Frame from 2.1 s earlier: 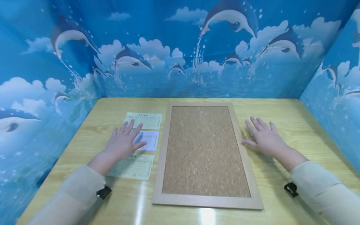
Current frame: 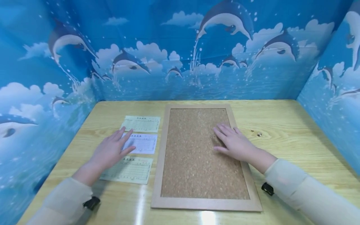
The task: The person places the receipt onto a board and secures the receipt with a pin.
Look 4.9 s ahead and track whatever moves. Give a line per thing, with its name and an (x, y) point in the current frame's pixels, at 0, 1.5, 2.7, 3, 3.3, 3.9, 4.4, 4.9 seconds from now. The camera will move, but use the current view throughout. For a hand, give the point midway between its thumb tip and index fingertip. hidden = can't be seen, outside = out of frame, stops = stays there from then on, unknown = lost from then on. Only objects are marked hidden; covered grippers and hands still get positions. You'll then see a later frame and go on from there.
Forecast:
left hand: (133, 139) (130, 142) (125, 146) (121, 148) (118, 149) (116, 150) (115, 152) (114, 154)
right hand: (213, 138) (193, 143) (180, 147) unknown

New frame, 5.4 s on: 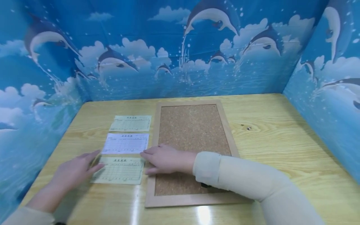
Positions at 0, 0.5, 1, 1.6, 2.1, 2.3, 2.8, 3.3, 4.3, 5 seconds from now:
pale yellow-green paper receipt: (118, 170) (118, 170) (118, 170) (118, 170) (118, 170) (118, 170) (117, 171) (116, 170) (111, 163) (116, 162)
left hand: (102, 158) (103, 159) (102, 162) (99, 170) (99, 171) (99, 171) (98, 165) (95, 168) unknown
right hand: (142, 163) (140, 165) (139, 167) (140, 173) (142, 177) (143, 176) (141, 173) (140, 173) (137, 167) (142, 164)

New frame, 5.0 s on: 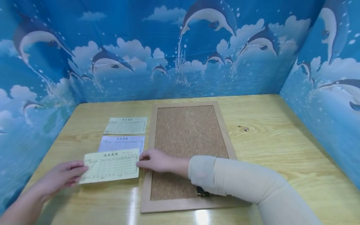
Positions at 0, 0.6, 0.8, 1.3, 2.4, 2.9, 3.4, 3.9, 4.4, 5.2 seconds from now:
pale yellow-green paper receipt: (111, 166) (117, 167) (118, 167) (122, 167) (128, 164) (134, 165) (137, 164) (148, 161) (155, 160) (166, 158)
left hand: (87, 169) (92, 174) (92, 174) (98, 172) (104, 170) (110, 169) (112, 169) (121, 167) (129, 165) (141, 163)
right hand: (137, 167) (141, 166) (143, 165) (148, 164) (155, 163) (160, 165) (164, 164) (173, 161) (181, 161) (190, 159)

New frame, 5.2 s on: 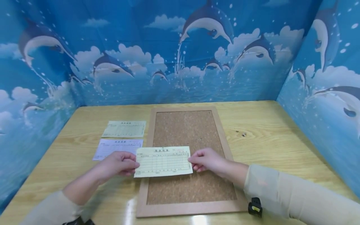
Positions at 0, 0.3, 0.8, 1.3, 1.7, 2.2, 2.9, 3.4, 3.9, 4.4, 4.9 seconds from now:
pale yellow-green paper receipt: (164, 161) (165, 160) (171, 156) (178, 154) (180, 154) (182, 154) (184, 152) (186, 151) (185, 150) stops
left hand: (138, 165) (140, 164) (147, 159) (153, 159) (155, 158) (155, 158) (158, 156) (160, 155) (159, 155) (160, 153) (161, 152)
right hand: (188, 163) (189, 160) (195, 156) (201, 155) (203, 154) (205, 154) (206, 153) (207, 151) stops

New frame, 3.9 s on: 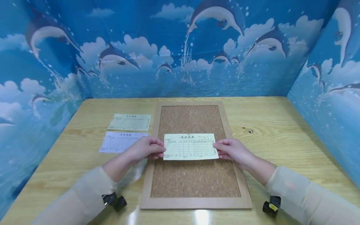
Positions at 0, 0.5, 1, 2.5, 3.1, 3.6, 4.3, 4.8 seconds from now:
pale yellow-green paper receipt: (190, 146) (190, 145) (191, 145) (192, 134) (193, 132) (193, 129) (194, 125) (194, 123)
left hand: (164, 150) (165, 149) (166, 147) (169, 135) (170, 134) (170, 131) (172, 126) (172, 124)
right hand: (213, 147) (213, 146) (213, 146) (214, 134) (215, 132) (215, 129) (216, 123) (214, 122)

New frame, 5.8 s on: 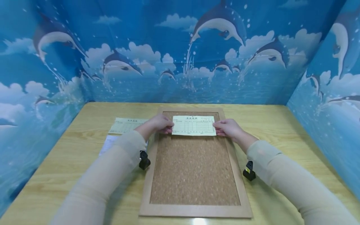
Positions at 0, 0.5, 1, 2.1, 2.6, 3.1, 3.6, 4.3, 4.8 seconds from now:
left hand: (173, 126) (173, 125) (173, 124) (186, 135) unknown
right hand: (213, 125) (212, 124) (212, 123) (205, 131) unknown

